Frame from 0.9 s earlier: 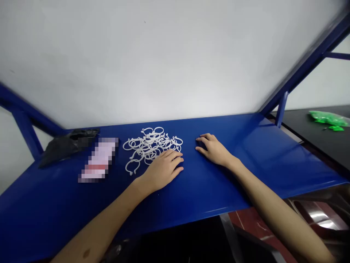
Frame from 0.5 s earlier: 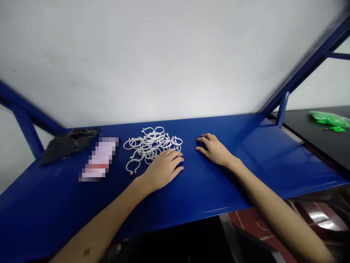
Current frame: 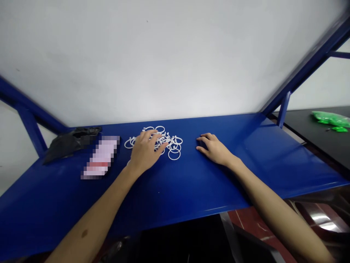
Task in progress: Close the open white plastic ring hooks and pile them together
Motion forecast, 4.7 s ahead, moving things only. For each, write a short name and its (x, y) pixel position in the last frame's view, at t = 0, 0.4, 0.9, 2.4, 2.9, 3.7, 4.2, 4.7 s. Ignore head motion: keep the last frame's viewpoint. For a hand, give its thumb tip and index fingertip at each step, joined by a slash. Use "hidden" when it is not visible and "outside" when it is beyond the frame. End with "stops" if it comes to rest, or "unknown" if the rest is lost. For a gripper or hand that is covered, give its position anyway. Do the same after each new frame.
white plastic ring hook: (174, 153) (174, 153) (174, 153) (187, 146) (185, 154) (205, 144) (214, 139) (214, 139)
white plastic ring hook: hidden hidden hidden hidden (181, 143) (180, 145) (188, 147) (185, 155)
left hand: (167, 145)/(164, 138) (149, 133)/(147, 132) (162, 137)/(155, 128) (181, 146)/(179, 141) (181, 149)/(181, 152) (179, 148)/(180, 149) (181, 146)/(182, 140) (181, 148)/(184, 150)
right hand: (198, 147)/(196, 140) (197, 148)/(196, 141) (197, 148)/(196, 140) (193, 146)/(192, 141) (191, 155)/(189, 156) (208, 134)/(208, 130) (192, 145)/(192, 142) (188, 155)/(188, 157)

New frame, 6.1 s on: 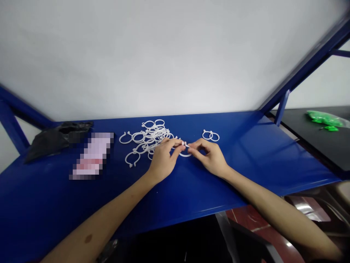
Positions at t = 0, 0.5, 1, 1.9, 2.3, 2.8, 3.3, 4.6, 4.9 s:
white plastic ring hook: (185, 150) (186, 153) (212, 131) stops
white plastic ring hook: hidden hidden (179, 143) (186, 151) (186, 154) (190, 144) (207, 131) stops
white plastic ring hook: hidden hidden hidden hidden hidden hidden (177, 142) (184, 151) (197, 137)
left hand: (183, 146)/(184, 144) (184, 151)/(184, 149) (179, 147)/(179, 150) (184, 148)/(187, 145) (181, 152)/(185, 148) (183, 149)/(183, 140) (176, 145)/(177, 148) (177, 148)/(183, 147) (180, 146)/(180, 136)
right hand: (190, 149)/(190, 148) (189, 152)/(187, 154) (214, 128)/(215, 125) (190, 151)/(185, 147) (191, 155)/(183, 147) (195, 142)/(187, 137) (209, 126)/(207, 125) (189, 152)/(183, 151) (198, 135)/(195, 138)

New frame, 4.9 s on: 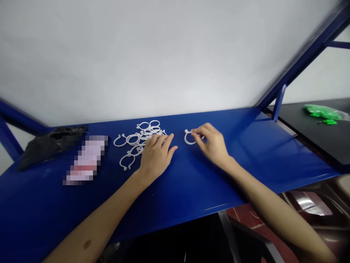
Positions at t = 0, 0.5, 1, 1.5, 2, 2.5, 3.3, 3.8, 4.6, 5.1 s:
white plastic ring hook: (190, 137) (203, 129) (202, 129) (202, 129) hidden hidden hidden hidden hidden hidden
white plastic ring hook: hidden hidden (172, 142) (176, 152) (206, 124) (203, 126) stops
white plastic ring hook: hidden hidden hidden hidden hidden hidden hidden hidden (166, 141) (177, 149)
left hand: (175, 147)/(175, 136) (163, 142)/(162, 144) (169, 138)/(170, 140) (172, 146)/(176, 148) (169, 146)/(168, 140) (169, 147)/(169, 140) (202, 129)/(197, 128) (194, 129)/(192, 121) (164, 144)/(163, 145) (159, 142)/(160, 140)
right hand: (192, 135)/(190, 138) (205, 123)/(203, 123) (179, 142)/(178, 138) (180, 154)/(178, 157) (206, 121)/(205, 122) (203, 123)/(202, 124) (203, 123)/(202, 124) (203, 123)/(200, 124) (184, 135)/(180, 132) (173, 156)/(178, 151)

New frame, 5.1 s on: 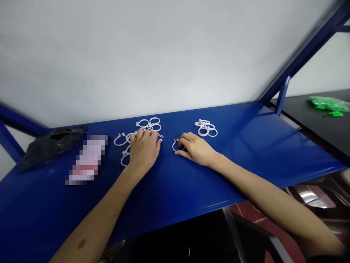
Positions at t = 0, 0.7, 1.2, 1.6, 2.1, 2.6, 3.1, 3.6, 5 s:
white plastic ring hook: (178, 146) (177, 147) (196, 128) (198, 126) (194, 124) stops
white plastic ring hook: hidden hidden hidden hidden hidden (173, 140) (175, 147) (175, 146) (193, 131)
left hand: (160, 140)/(161, 138) (173, 142)/(175, 146) (164, 142)/(164, 133) (159, 143)/(161, 139) (158, 136)/(162, 132) (171, 138)/(170, 134) (174, 141)/(171, 144) (174, 140)/(176, 137) (163, 142)/(164, 145)
right hand: (175, 153)/(180, 149) (183, 146)/(180, 148) (198, 124)/(197, 126) (202, 123)/(200, 121) (187, 136)/(184, 133) (178, 142)/(178, 138) (178, 141)/(181, 144) (180, 142)/(179, 142) (200, 124)/(198, 126)

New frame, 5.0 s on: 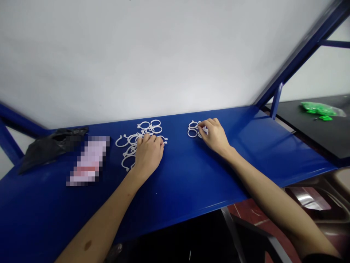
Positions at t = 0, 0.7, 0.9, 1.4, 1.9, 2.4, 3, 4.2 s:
white plastic ring hook: (162, 140) (178, 149) (179, 151) (202, 132) stops
white plastic ring hook: hidden (158, 129) (158, 129) (159, 131) (167, 134) (179, 144) (181, 150) (215, 124)
left hand: (164, 143)/(164, 146) (176, 144)/(178, 145) (176, 146)/(179, 149) (161, 139)/(160, 134) (166, 139)/(167, 140) (173, 142)/(173, 136) (173, 146)/(178, 141) (166, 128)/(165, 129)
right hand: (200, 127)/(198, 128) (180, 146)/(181, 149) (182, 150)/(180, 155) (200, 124)/(199, 123) (195, 129)/(193, 127) (182, 142)/(180, 140) (181, 151)/(177, 151) (214, 123)/(212, 123)

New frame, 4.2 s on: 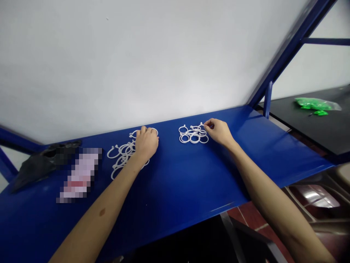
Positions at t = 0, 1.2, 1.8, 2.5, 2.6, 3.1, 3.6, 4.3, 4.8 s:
white plastic ring hook: (153, 132) (168, 151) (169, 156) (196, 141) (203, 142) stops
white plastic ring hook: hidden hidden hidden hidden hidden (147, 146) (168, 153) (169, 157) (169, 157)
left hand: (158, 135)/(157, 136) (168, 156)/(169, 158) (166, 152)/(169, 152) (164, 153)/(164, 147) (159, 150)/(157, 143) (151, 150)/(153, 146) (164, 150)/(165, 146) (165, 148)/(165, 150) (166, 150)/(167, 148)
right hand: (206, 126)/(204, 126) (201, 126)/(200, 125) (171, 155)/(175, 154) (193, 137)/(191, 139) (201, 136)/(199, 138) (205, 133)/(201, 134) (177, 155)/(173, 145) (171, 154)/(176, 152) (171, 155)/(173, 153)

